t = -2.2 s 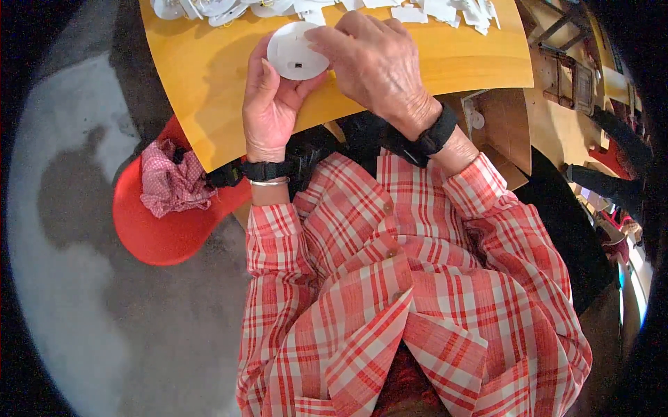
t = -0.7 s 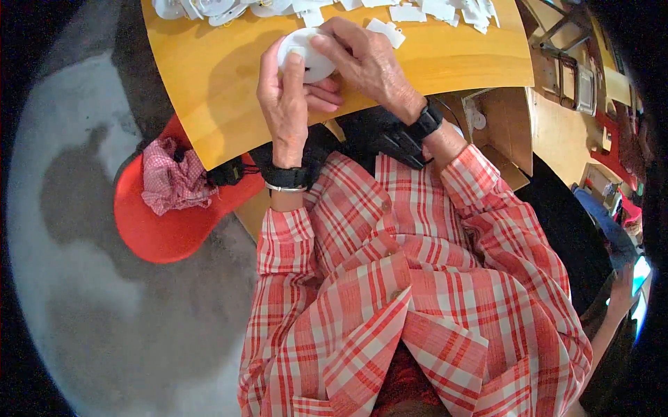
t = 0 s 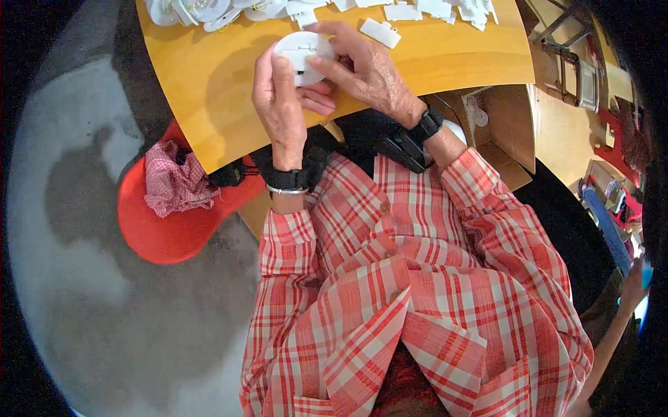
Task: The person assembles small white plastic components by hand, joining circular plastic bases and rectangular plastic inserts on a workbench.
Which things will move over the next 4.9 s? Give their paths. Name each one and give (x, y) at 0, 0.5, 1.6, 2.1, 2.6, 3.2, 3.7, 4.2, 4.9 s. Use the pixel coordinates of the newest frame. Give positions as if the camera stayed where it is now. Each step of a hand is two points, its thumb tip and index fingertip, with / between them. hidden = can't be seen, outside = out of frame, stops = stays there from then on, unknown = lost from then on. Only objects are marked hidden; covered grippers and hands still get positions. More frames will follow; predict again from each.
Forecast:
round white plastic base: (303, 58) (301, 60) (301, 61) (301, 58) (302, 56) (304, 55) (309, 61) (511, 103) hidden
rectangular white plastic insert: (304, 57) (301, 58) (302, 59) (302, 57) (302, 54) (304, 53) (310, 59) (512, 103) hidden
left hand: (283, 56)/(289, 43) (294, 63)/(290, 41) (297, 60)/(288, 49) (296, 56)/(292, 46) (278, 53)/(292, 42) (289, 53)/(286, 40) (288, 58)/(286, 42) (359, 36)/(360, 17) outside
right hand: (315, 62)/(316, 36) (316, 67)/(309, 49) (321, 57)/(317, 40) (323, 55)/(320, 42) (324, 51)/(319, 37) (318, 56)/(319, 38) (329, 62)/(328, 39) (515, 111)/(509, 109) (518, 96)/(521, 95)

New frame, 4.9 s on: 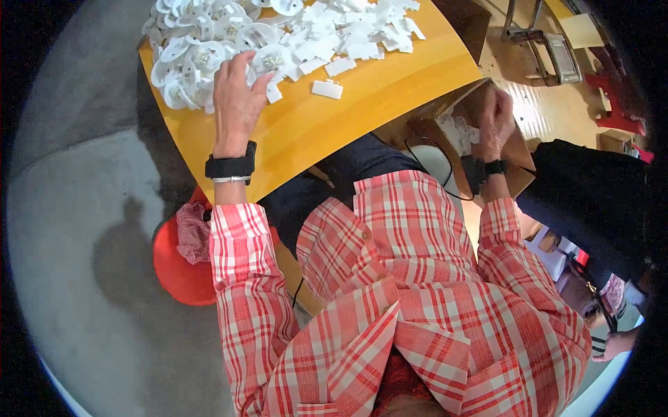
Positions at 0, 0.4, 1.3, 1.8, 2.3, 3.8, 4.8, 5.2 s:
round white plastic base: (271, 63) (268, 63) hidden hidden hidden outside outside outside
rectangular white plastic insert: (327, 90) (326, 90) hidden hidden hidden outside outside (363, 3)
left hand: (265, 75)/(250, 58) (282, 79)/(275, 46) unknown
right hand: (487, 94)/(490, 91) (333, 93)/(335, 75) unknown

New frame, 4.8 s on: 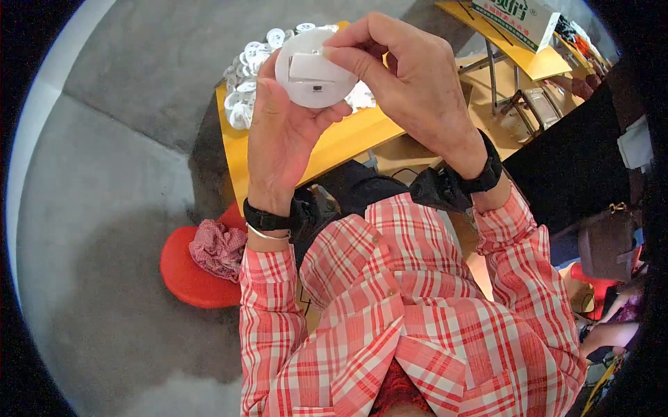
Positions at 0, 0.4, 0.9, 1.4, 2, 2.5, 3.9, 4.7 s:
round white plastic base: (316, 69) (317, 71) (318, 73) (322, 76) (330, 69) (284, 11) (257, 133) (287, 154)
rectangular white plastic insert: (316, 68) (318, 71) (317, 73) (320, 75) (330, 67) (289, 6) (261, 133) (288, 154)
right hand: (339, 54)/(342, 42) (340, 56)/(344, 46) (338, 55)/(338, 45) (363, 81)/(337, 61) (355, 67)/(358, 45) outside (269, 109)/(274, 125) (302, 144)/(303, 143)

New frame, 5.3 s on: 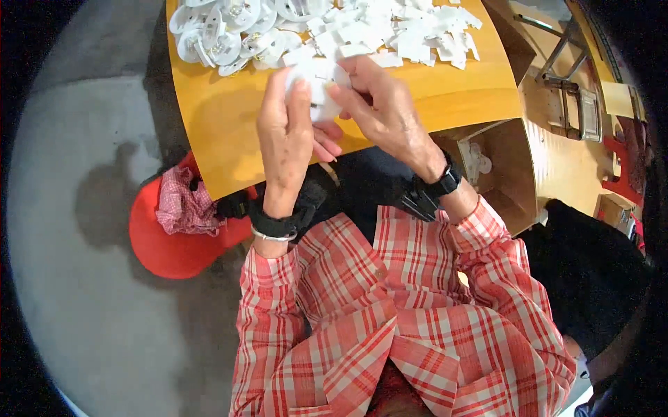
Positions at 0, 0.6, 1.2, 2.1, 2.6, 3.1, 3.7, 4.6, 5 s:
round white plastic base: (317, 89) (522, 125) hidden hidden hidden hidden hidden hidden hidden
rectangular white plastic insert: (318, 89) (522, 124) hidden hidden hidden hidden hidden hidden hidden
round white plastic base: (257, 44) (257, 44) (250, 55) (269, 108) (291, 124) (284, 126) (282, 123) (288, 128) (287, 128)
rectangular white plastic insert: hidden (353, 62) (353, 62) (353, 62) (350, 63) (353, 110) (353, 110) (287, 123) (288, 123)
left hand: (299, 83)/(307, 76) (267, 76)/(257, 73) (269, 58)/(248, 45) (230, 109)/(240, 104) (254, 125)/(272, 112) (246, 131)/(259, 113) (247, 132)/(255, 112) (256, 130)/(269, 111) (255, 132)/(269, 111)
right hand: (332, 95)/(337, 74) (531, 132)/(524, 127) (474, 181)/(473, 184) (422, 86)/(419, 74) (358, 77)/(357, 67) (375, 101)/(367, 84) (366, 95)/(364, 82) (292, 112)/(295, 100) (291, 114)/(296, 103)

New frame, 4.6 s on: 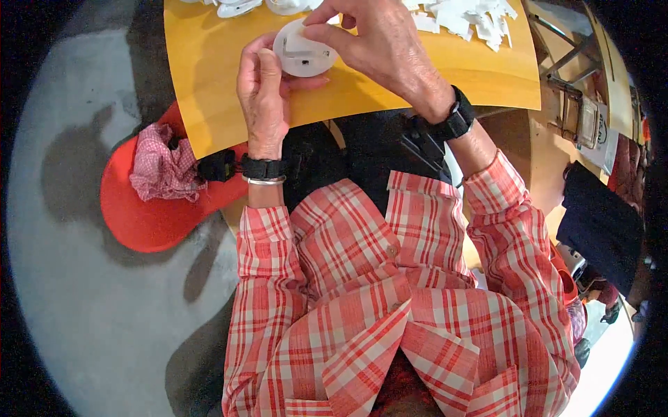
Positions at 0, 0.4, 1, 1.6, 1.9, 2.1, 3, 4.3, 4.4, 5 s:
round white plastic base: (305, 48) (305, 47) (305, 46) (298, 47) (297, 29) (304, 24) (311, 27) (314, 53) (314, 56) (333, 70)
rectangular white plastic insert: (306, 42) (304, 44) (304, 45) (300, 46) (299, 31) (305, 25) (306, 26) (311, 54) (310, 57) (330, 72)
left hand: (263, 49)/(279, 34) (262, 50)/(279, 34) (263, 49)/(277, 32) (278, 47)/(277, 32) (272, 32)/(266, 15) (284, 25)/(271, 9) (305, 32)/(283, 5) (301, 36)/(295, 30) (305, 39)/(298, 34) (328, 57)/(323, 55)
right hand: (317, 28)/(323, 18) (313, 32)/(319, 23) (313, 34)/(317, 25) (326, 54)/(312, 16) (327, 49)/(325, 15) (333, 27)/(329, 4) (333, 40)/(319, 8) (333, 59)/(339, 33) (333, 63)/(338, 40) (348, 77)/(350, 60)

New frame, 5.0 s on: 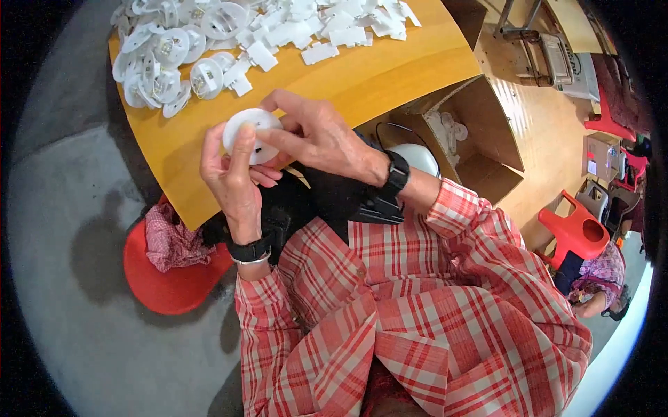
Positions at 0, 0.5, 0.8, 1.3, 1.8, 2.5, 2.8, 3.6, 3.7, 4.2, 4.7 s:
round white plastic base: (253, 137) (323, 107) (495, 93) hidden hidden hidden hidden hidden hidden hidden hidden
rectangular white plastic insert: (256, 136) (323, 105) (495, 92) hidden hidden hidden hidden hidden hidden hidden hidden
round white plastic base: (207, 78) (207, 78) (207, 78) (208, 81) (215, 114) (240, 117) (242, 117) (241, 117) stops
rectangular white plastic insert: (319, 52) (319, 52) (319, 52) (319, 52) (319, 52) (318, 54) (305, 60) (259, 102) (258, 104) (273, 89) (270, 101)
left hand: (244, 127)/(245, 123) (276, 118)/(266, 107) (218, 95)/(181, 85) (224, 93)/(205, 57) (167, 134)/(214, 93) (193, 131)/(244, 96) (190, 134)/(246, 98) (193, 134)/(237, 101) (193, 133)/(237, 100) (190, 134)/(238, 100) (192, 133)/(232, 97)
right hand: (266, 136)/(267, 119) (353, 102)/(351, 89) (493, 101)/(488, 102) (461, 149)/(458, 156) (440, 49)/(441, 42) (330, 45)/(324, 38) (309, 46)/(312, 42) (267, 90)/(268, 81) (266, 91)/(266, 84) (277, 81)/(266, 79) (286, 98)/(277, 90)

